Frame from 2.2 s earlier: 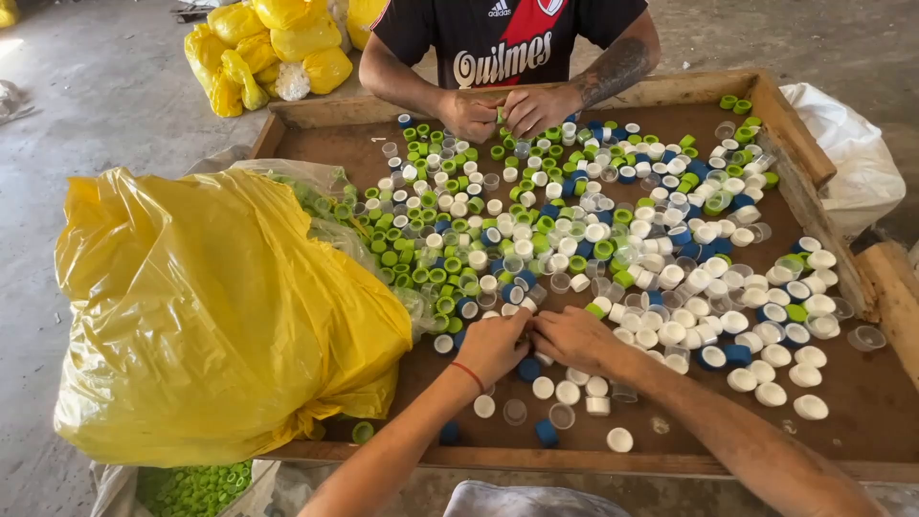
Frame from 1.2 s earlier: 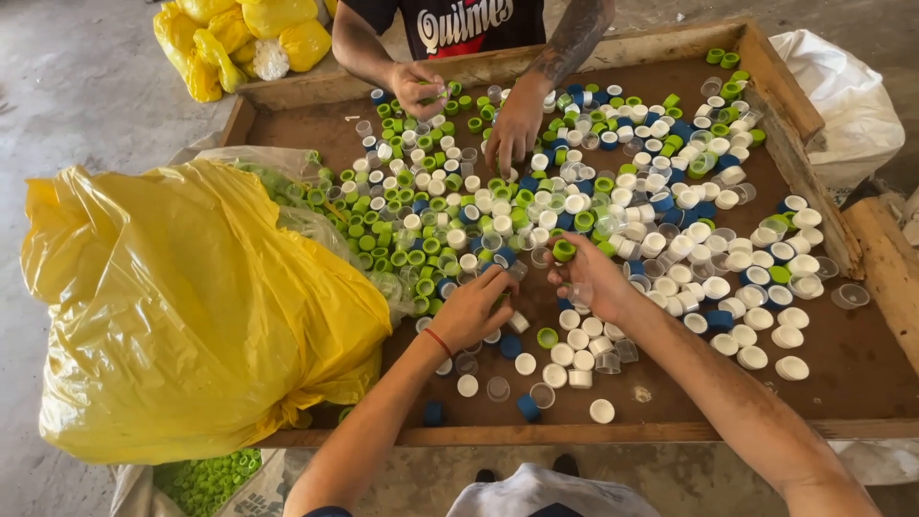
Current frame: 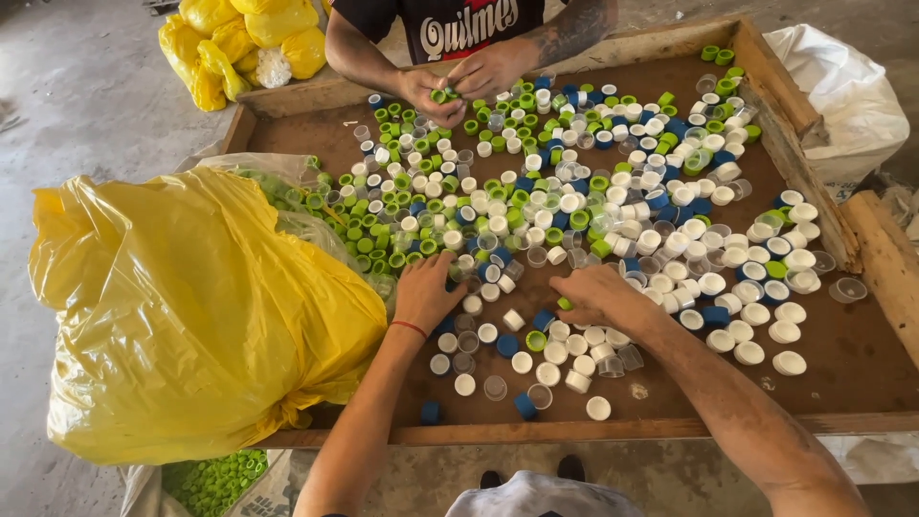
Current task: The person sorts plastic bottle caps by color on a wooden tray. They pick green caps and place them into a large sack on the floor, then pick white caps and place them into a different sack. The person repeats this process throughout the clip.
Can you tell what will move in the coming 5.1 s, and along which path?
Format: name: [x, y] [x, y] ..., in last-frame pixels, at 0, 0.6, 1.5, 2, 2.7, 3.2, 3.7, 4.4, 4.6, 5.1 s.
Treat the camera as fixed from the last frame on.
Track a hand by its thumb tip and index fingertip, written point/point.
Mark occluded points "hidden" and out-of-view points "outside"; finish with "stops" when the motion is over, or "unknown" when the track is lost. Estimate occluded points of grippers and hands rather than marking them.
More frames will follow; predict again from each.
handful of green caps: [566, 302] [556, 277] [563, 263] [486, 273] [479, 267] [475, 264] [503, 224] [492, 226] [494, 228] [443, 260]
handful of green caps: hidden hidden [435, 252] [427, 247] [442, 267] [451, 280] [457, 275] [468, 280] [461, 275] [376, 316]
left hand: [467, 284]/[453, 263] [463, 281]/[442, 247] [421, 228]/[448, 239] [438, 245]/[444, 238] [434, 294]/[432, 304] [464, 285]/[446, 281] [472, 278]/[458, 274] [479, 289]/[468, 279] [480, 282]/[467, 273] [364, 317]/[377, 309]
right hand: [568, 319]/[572, 300] [550, 289]/[552, 279] [540, 263]/[549, 277] [458, 276]/[460, 272] [454, 306]/[459, 286] [469, 269]/[478, 253] [505, 216]/[494, 219] [496, 219]/[482, 217] [494, 217]/[479, 223] [440, 244]/[419, 256]

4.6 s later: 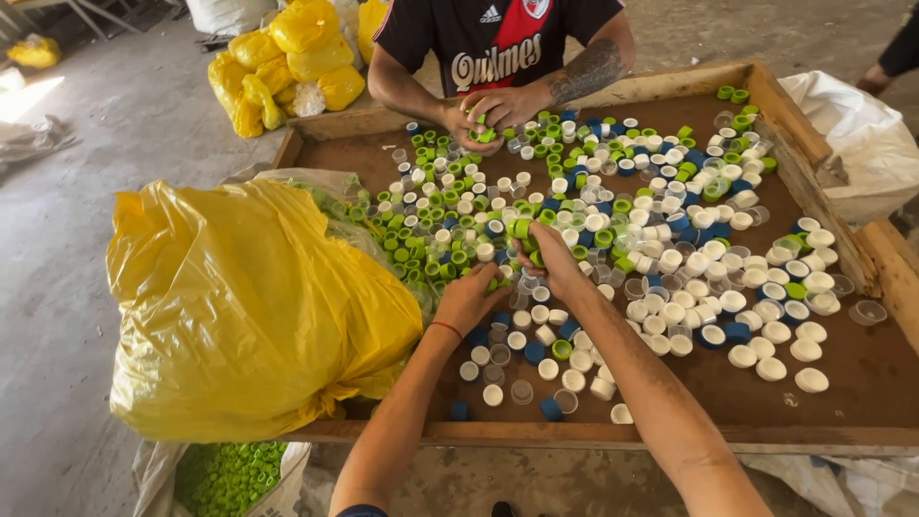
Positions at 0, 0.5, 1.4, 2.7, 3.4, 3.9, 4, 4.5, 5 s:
handful of green caps: [526, 238] [481, 262] [157, 482] [133, 441] hidden hidden hidden hidden hidden
handful of green caps: [492, 281] [419, 309] outside [93, 505] hidden hidden hidden hidden hidden
left hand: [510, 289]/[498, 281] [409, 309]/[420, 303] [101, 515]/[124, 510] [78, 503]/[88, 498] outside outside outside [411, 494]/[428, 476] outside
right hand: [526, 228]/[511, 234] [480, 246]/[459, 258] [148, 470]/[139, 475] [112, 435]/[130, 425] [107, 427]/[126, 419] outside/[385, 509] outside [431, 516]/[428, 508] [505, 398]/[505, 389]

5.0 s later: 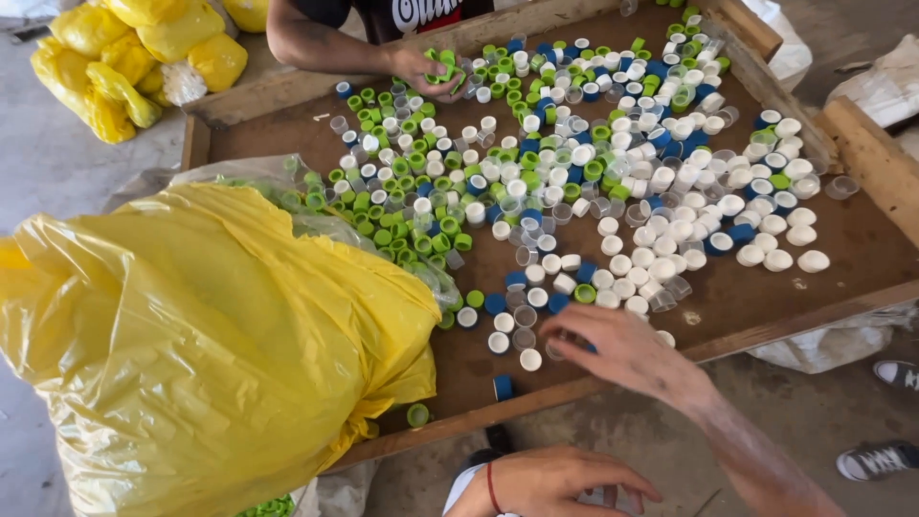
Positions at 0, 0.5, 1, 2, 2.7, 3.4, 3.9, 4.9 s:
left hand: [623, 514]/[658, 497] [508, 364]/[507, 342] [470, 290]/[460, 267] [434, 240]/[425, 224] [451, 237]/[449, 229] [455, 235]/[450, 234] [476, 212]/[469, 216] [436, 198]/[437, 204]
right hand: [552, 346]/[542, 337] [539, 306]/[537, 299] [465, 250]/[421, 248] [487, 183]/[473, 179] [486, 205]/[481, 197] [483, 208]/[478, 203] [479, 220]/[470, 197] [499, 202]/[498, 185]

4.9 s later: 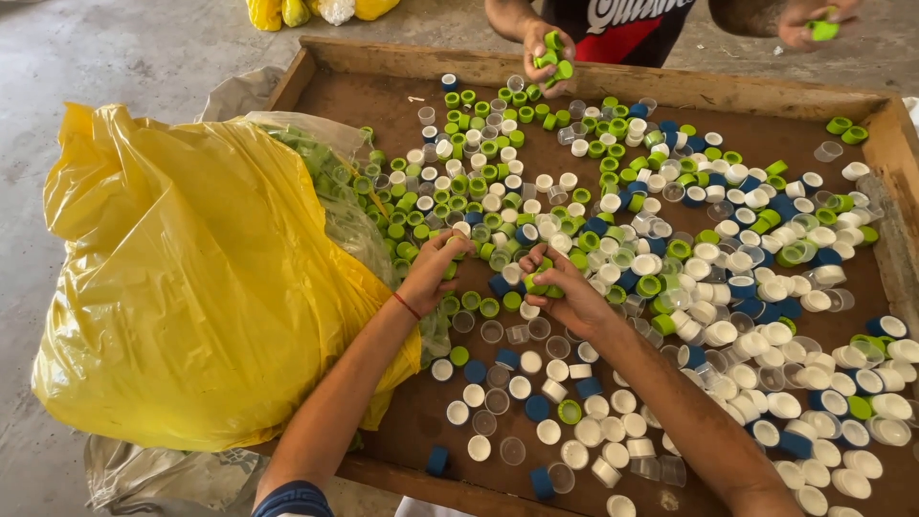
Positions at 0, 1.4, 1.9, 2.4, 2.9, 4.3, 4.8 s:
handful of green caps: [543, 281] hidden [521, 309] [557, 392] [553, 400] outside outside
handful of green caps: [449, 267] hidden [472, 296] [504, 395] [510, 429] outside outside
left hand: [473, 245]/[470, 251] [451, 297]/[455, 288] [478, 302]/[483, 298] [511, 402]/[511, 398] [509, 440]/[505, 422] outside outside
right hand: [532, 280]/[541, 261] [499, 308]/[494, 302] [518, 328]/[520, 307] [570, 395]/[550, 377] [572, 396]/[547, 389] outside outside

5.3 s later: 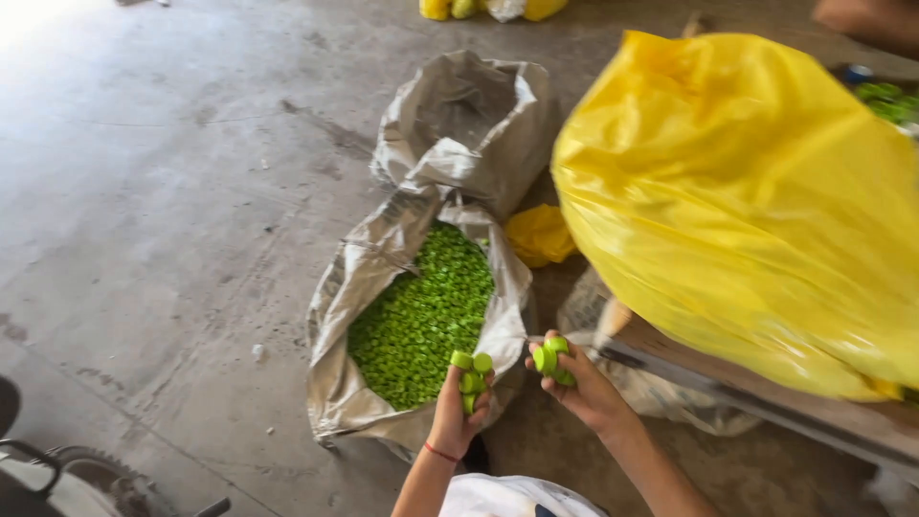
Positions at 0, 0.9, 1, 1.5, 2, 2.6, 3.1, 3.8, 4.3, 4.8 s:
handful of green caps: [553, 359] [428, 253] [428, 254] [426, 261] [433, 269] [439, 275] [430, 279] hidden hidden hidden
handful of green caps: [471, 375] [395, 290] [394, 294] [387, 308] [386, 314] [381, 315] hidden hidden hidden hidden
left hand: [461, 360]/[484, 368] [387, 283]/[396, 276] [385, 286]/[393, 280] [380, 295]/[384, 295] [378, 301]/[378, 302] [374, 301]/[380, 304] [359, 303]/[369, 307] [501, 381]/[499, 388] outside outside
right hand: [553, 355]/[550, 339] [418, 249]/[425, 246] [418, 250]/[424, 247] [416, 260]/[423, 254] [424, 263]/[431, 258] [422, 261]/[426, 262] [425, 260]/[433, 266] [553, 416]/[556, 413] unknown

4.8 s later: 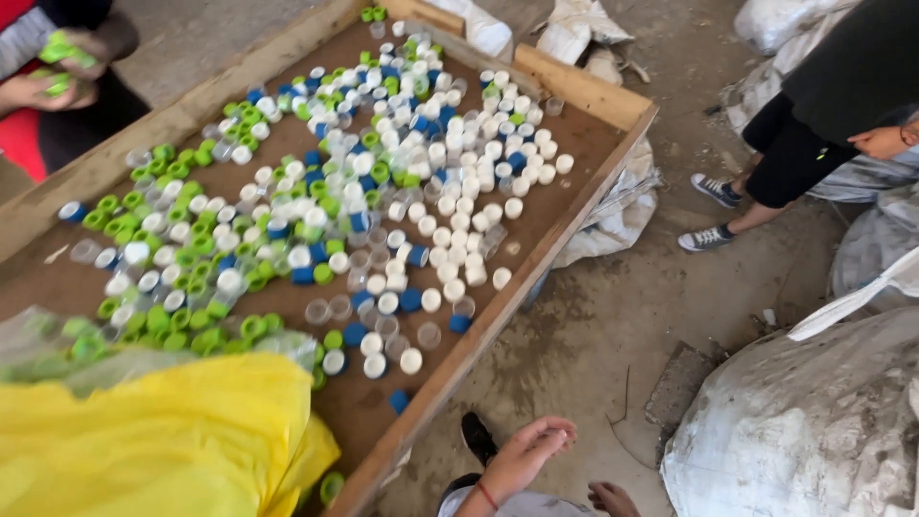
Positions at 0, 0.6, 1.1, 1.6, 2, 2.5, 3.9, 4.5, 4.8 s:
handful of white caps: hidden hidden hidden hidden [458, 200] [445, 173] [431, 181] [434, 167] [450, 166]
handful of white caps: hidden hidden hidden hidden [440, 233] [425, 217] [442, 204] [443, 199] [439, 208]
left hand: [561, 430]/[574, 432] [450, 287]/[448, 271] [456, 247]/[448, 250] [472, 250]/[453, 236] [454, 239]/[440, 225] [410, 202]/[420, 201] [461, 193]/[443, 186] [461, 194]/[443, 178] [457, 202]/[441, 190]
right hand: [585, 466]/[583, 474] [529, 214]/[514, 209] [465, 229]/[440, 228] [476, 240]/[451, 236] [468, 210]/[455, 210] [445, 164]/[434, 164] [436, 182]/[420, 178] [439, 170]/[423, 162] [439, 160]/[426, 158]

